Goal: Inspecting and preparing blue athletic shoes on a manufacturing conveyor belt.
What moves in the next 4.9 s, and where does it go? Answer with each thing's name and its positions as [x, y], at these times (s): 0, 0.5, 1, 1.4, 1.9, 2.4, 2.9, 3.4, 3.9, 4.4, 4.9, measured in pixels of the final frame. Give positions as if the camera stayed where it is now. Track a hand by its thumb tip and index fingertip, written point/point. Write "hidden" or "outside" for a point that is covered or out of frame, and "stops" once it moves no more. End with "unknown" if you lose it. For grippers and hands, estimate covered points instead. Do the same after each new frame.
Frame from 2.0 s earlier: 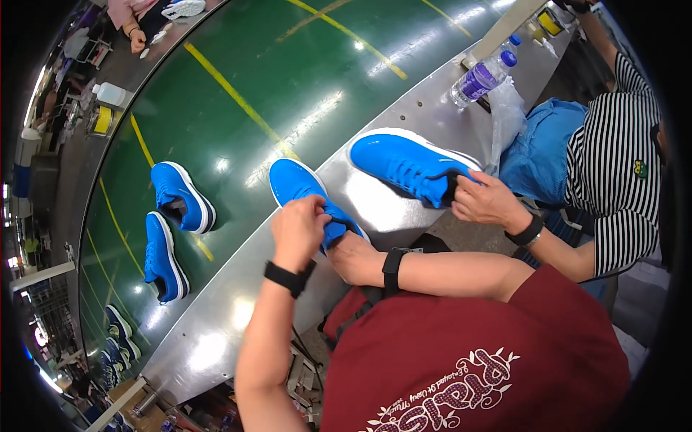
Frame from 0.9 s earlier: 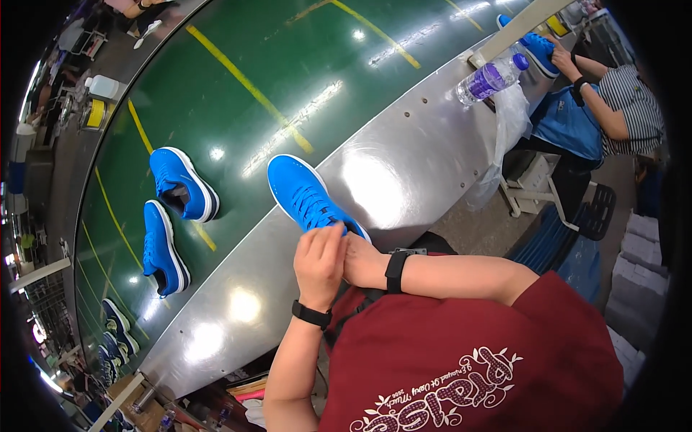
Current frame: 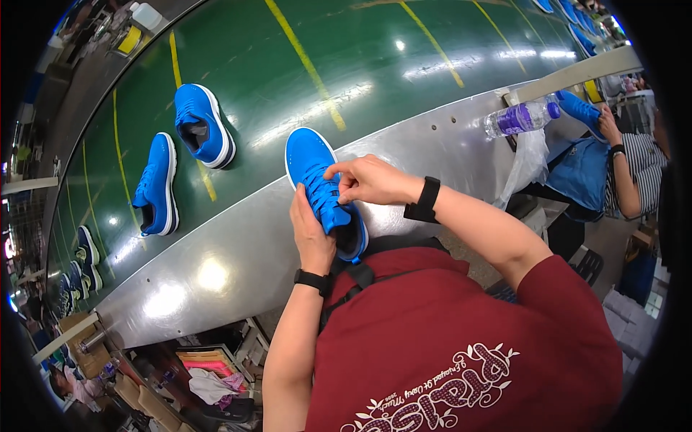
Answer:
blue athletic shoe: [323, 192] [320, 191] [343, 147] [422, 43] [447, 30] stops
blue athletic shoe: [203, 125] [203, 125] [203, 125] [203, 125] [203, 125] [279, 162] [306, 171] [307, 162] [303, 163] [306, 163] [317, 172]
blue athletic shoe: [157, 185] [157, 185] [157, 185] [157, 185] [173, 151] [231, 179] [251, 205] [251, 205] [251, 205] [263, 219] [264, 207]
left hand: [329, 216]/[301, 184] [332, 217]/[294, 191] [369, 191]/[323, 157] [199, 212]/[181, 199] [201, 179]/[187, 140] [313, 221]/[290, 204] [321, 218]/[312, 195] [320, 199]/[321, 190] [334, 207]/[334, 199] [273, 259]/[250, 244] [264, 236]/[259, 223]
right hand: [343, 201]/[329, 179] [356, 179]/[345, 164] [376, 233]/[372, 220] [443, 97]/[442, 78] [385, 151]/[378, 133] [337, 185]/[337, 146] [338, 209]/[340, 178] [317, 234]/[311, 224] [311, 240]/[303, 228] [324, 229]/[322, 212] [304, 267]/[302, 257]

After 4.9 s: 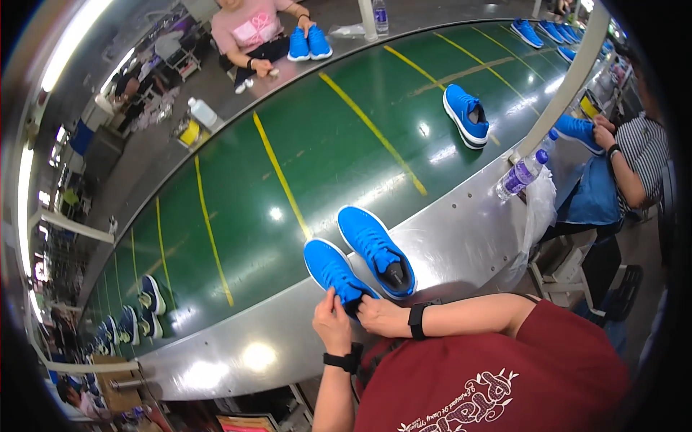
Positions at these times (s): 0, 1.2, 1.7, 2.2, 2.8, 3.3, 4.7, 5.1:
blue athletic shoe: [337, 276] [336, 272] [335, 273] [341, 277] [347, 279] [343, 250] stops
left hand: [337, 299]/[332, 290] [329, 278]/[326, 270] [344, 279]/[342, 268] [351, 273]/[350, 263] [327, 292]/[328, 283] [375, 235]/[375, 229] [384, 243]/[386, 225] [381, 256]/[380, 238]
right hand: [368, 326]/[367, 319] [375, 317]/[364, 307] [375, 323]/[367, 314] [365, 325]/[364, 318] [389, 321]/[367, 303] [383, 320]/[368, 303] [382, 320]/[366, 306] [386, 320]/[371, 302]

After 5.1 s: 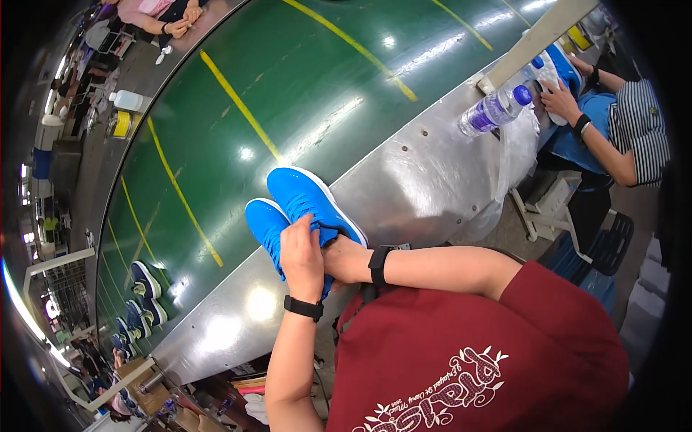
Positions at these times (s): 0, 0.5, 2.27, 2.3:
blue athletic shoe: [314, 207] [316, 209] [340, 38] [340, 39]
blue athletic shoe: [274, 235] [274, 235] [307, 65] [306, 66]
left hand: [315, 231]/[310, 213] [310, 226]/[300, 197] [349, 271]/[308, 272] [350, 270]/[310, 271]
right hand: [340, 288]/[321, 271] [335, 288]/[314, 270] [343, 95]/[329, 73] [341, 96]/[327, 72]

